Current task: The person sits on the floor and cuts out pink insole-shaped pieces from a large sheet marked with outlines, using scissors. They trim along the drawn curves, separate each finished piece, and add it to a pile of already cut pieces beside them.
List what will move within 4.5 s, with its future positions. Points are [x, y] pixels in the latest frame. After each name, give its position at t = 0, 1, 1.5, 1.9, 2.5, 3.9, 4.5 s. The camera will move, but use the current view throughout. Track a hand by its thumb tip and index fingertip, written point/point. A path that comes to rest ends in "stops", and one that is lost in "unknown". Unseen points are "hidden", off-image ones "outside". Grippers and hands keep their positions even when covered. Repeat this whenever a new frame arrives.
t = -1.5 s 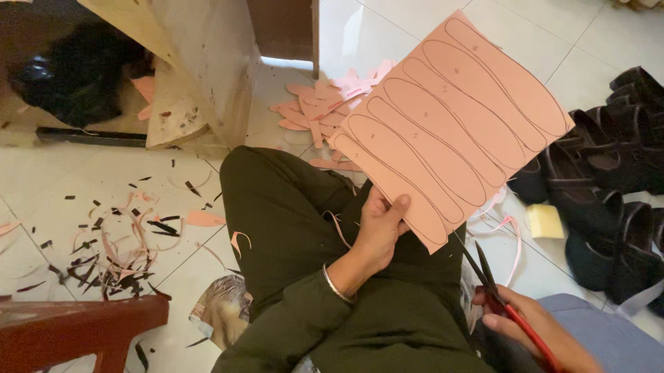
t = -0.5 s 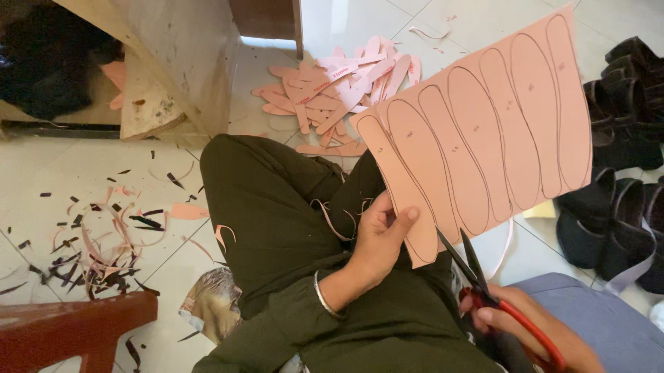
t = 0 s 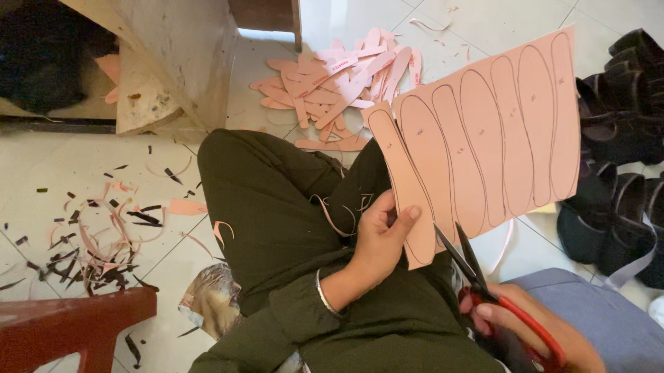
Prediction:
red-handled scissors: [481, 290] [460, 282] [461, 287] [462, 293] [464, 298] [467, 290] [462, 289]
pink sheet with drawn outlines: [479, 143] [502, 162] [485, 162] [481, 162] [477, 165] [510, 169] [521, 171]
pink insole-shaped piece: [404, 184] [414, 203] [407, 214] [403, 219] [403, 221] [411, 228] [412, 230]
left hand: [415, 209]/[420, 193] [431, 232]/[431, 219] [434, 235]/[432, 242] [435, 244]/[430, 256] [435, 249]/[430, 258] [436, 251]/[434, 270] [432, 247]/[432, 261]
right hand: [488, 309]/[475, 300] [452, 298]/[453, 305] [451, 305]/[458, 295] [456, 314]/[460, 299] [461, 320]/[456, 300] [468, 317]/[453, 298] [453, 309]/[459, 295]

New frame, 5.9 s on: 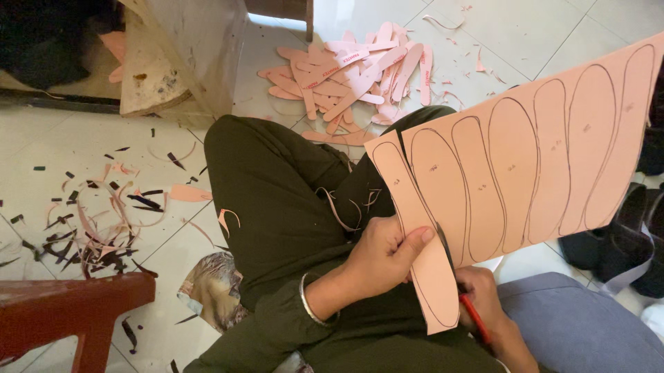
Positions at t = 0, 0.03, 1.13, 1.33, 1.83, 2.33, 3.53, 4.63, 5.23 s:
red-handled scissors: [459, 290] [458, 290] [471, 280] [480, 284] [453, 270] [453, 271] [451, 267] [443, 262] [447, 258]
pink sheet with drawn outlines: [521, 168] [522, 168] [463, 149] [475, 152] [474, 160] [490, 167] [496, 170] [471, 164] [474, 163]
pink insole-shaped piece: [415, 228] [416, 227] [396, 200] [396, 199] [406, 214] [419, 229] [422, 232] [418, 233] [421, 238]
left hand: [430, 231]/[427, 249] [430, 231]/[427, 248] [403, 201]/[403, 196] [403, 200]/[404, 198] [415, 212]/[419, 212] [424, 227]/[425, 228] [428, 229]/[424, 237] [421, 216]/[423, 222] [414, 204]/[407, 214]
right hand: [441, 291]/[448, 287] [440, 290]/[447, 286] [506, 302]/[474, 285] [511, 300]/[477, 284] [475, 294]/[451, 279] [468, 298]/[449, 287] [455, 292]/[438, 276] [441, 281]/[428, 269] [446, 277]/[428, 266]

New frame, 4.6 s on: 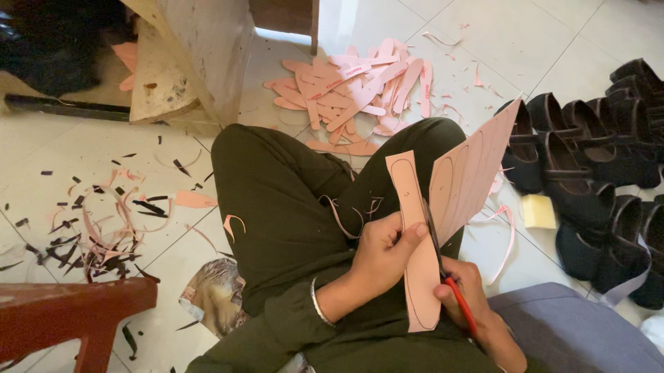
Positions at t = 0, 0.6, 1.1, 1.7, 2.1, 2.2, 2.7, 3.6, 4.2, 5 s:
red-handled scissors: [443, 271] [447, 267] [446, 263] [444, 256] [441, 253] [440, 253] [435, 242] [434, 236] [430, 231] [428, 225]
pink sheet with drawn outlines: [470, 174] [473, 174] [476, 173] [467, 171] [464, 173] [454, 171] [460, 176] [453, 181] [456, 185] [449, 189]
pink insole-shaped piece: [419, 241] [422, 246] [426, 253] [426, 257] [423, 254] [422, 254] [420, 254] [418, 256] stops
left hand: [422, 224]/[423, 231] [415, 213]/[408, 222] [421, 221]/[416, 228] [419, 209]/[408, 221] [417, 208]/[407, 219] [418, 209]/[408, 219] [417, 209]/[409, 220] [419, 199]/[409, 210] [417, 200]/[407, 210] [416, 205]/[404, 215]
right hand: [441, 289]/[429, 278] [447, 285]/[428, 275] [450, 279]/[424, 274] [444, 276]/[425, 270] [438, 268]/[417, 265] [436, 267]/[417, 265] [436, 258]/[416, 258] [436, 250]/[416, 254] [428, 243]/[411, 247] [429, 233]/[415, 247]

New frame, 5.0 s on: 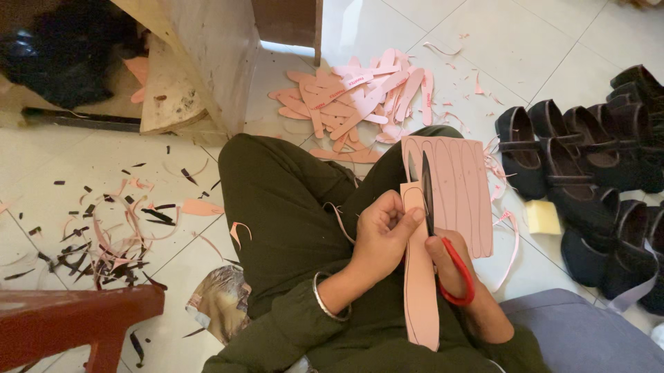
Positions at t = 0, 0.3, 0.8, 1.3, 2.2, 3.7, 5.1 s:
red-handled scissors: [432, 231] [430, 229] [476, 227] [453, 248] [452, 251] [450, 243] [434, 263]
pink insole-shaped piece: [419, 265] [418, 265] [388, 232] [431, 235] [432, 237] [330, 246] [323, 279]
left hand: [420, 211]/[408, 221] [417, 211]/[406, 222] [415, 182]/[401, 194] [448, 228]/[434, 233] [443, 230]/[433, 245] [417, 233]/[419, 221] [411, 240]/[409, 232]
right hand: [433, 239]/[419, 254] [428, 239]/[419, 254] [466, 253]/[441, 222] [435, 264]/[425, 250] [432, 254]/[428, 268] [443, 264]/[423, 255] [419, 274]/[418, 284]

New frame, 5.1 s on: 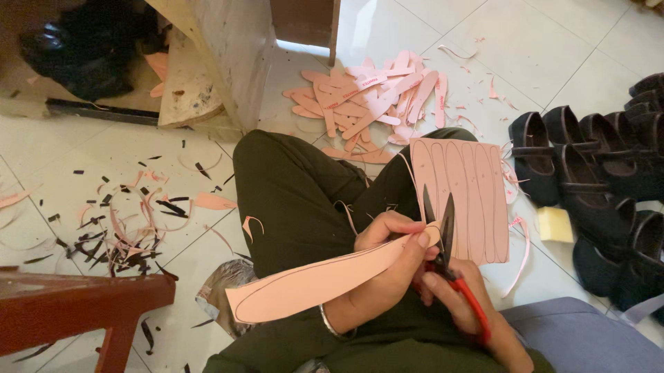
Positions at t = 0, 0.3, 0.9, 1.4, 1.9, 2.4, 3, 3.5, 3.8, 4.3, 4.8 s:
pink insole-shaped piece: [332, 277] [327, 255] [335, 211] [331, 203] [335, 210] [371, 167] [390, 150] [379, 154] stops
left hand: [421, 241]/[419, 233] [422, 235]/[423, 233] [417, 228]/[409, 217] [416, 225]/[415, 223] [418, 223]/[416, 220] [419, 231]/[405, 196] [421, 236]/[412, 192] [425, 239]/[406, 195] [426, 239]/[406, 199] [425, 240]/[412, 212] [423, 240]/[414, 214]
right hand: [428, 276]/[425, 286] [431, 283]/[436, 299] [429, 280]/[432, 296] [432, 283]/[427, 289] [434, 279]/[432, 293] [447, 302]/[423, 279] [443, 301]/[425, 281] [444, 303]/[425, 280] [446, 303]/[425, 280] [448, 296]/[431, 291] [449, 299]/[440, 300]

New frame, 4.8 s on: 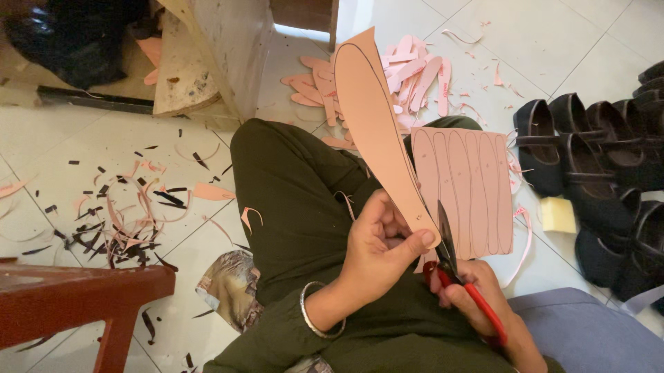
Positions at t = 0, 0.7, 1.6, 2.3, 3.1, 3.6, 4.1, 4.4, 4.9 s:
pink insole-shaped piece: [382, 147] [400, 155] [400, 170] [407, 182] [405, 201] [401, 200] [401, 206] [402, 206] [391, 199]
left hand: [424, 232]/[415, 205] [422, 227]/[406, 202] [417, 225]/[412, 227] [427, 232]/[424, 235] [418, 220]/[417, 213] [416, 221]/[417, 217] [412, 213]/[412, 207] [412, 214]/[413, 209] [398, 206]/[402, 205]
right hand: [450, 290]/[440, 290] [444, 289]/[436, 285] [433, 287]/[434, 284] [435, 281]/[426, 270] [431, 283]/[424, 271] [429, 280]/[428, 277] [428, 283]/[424, 272] stops

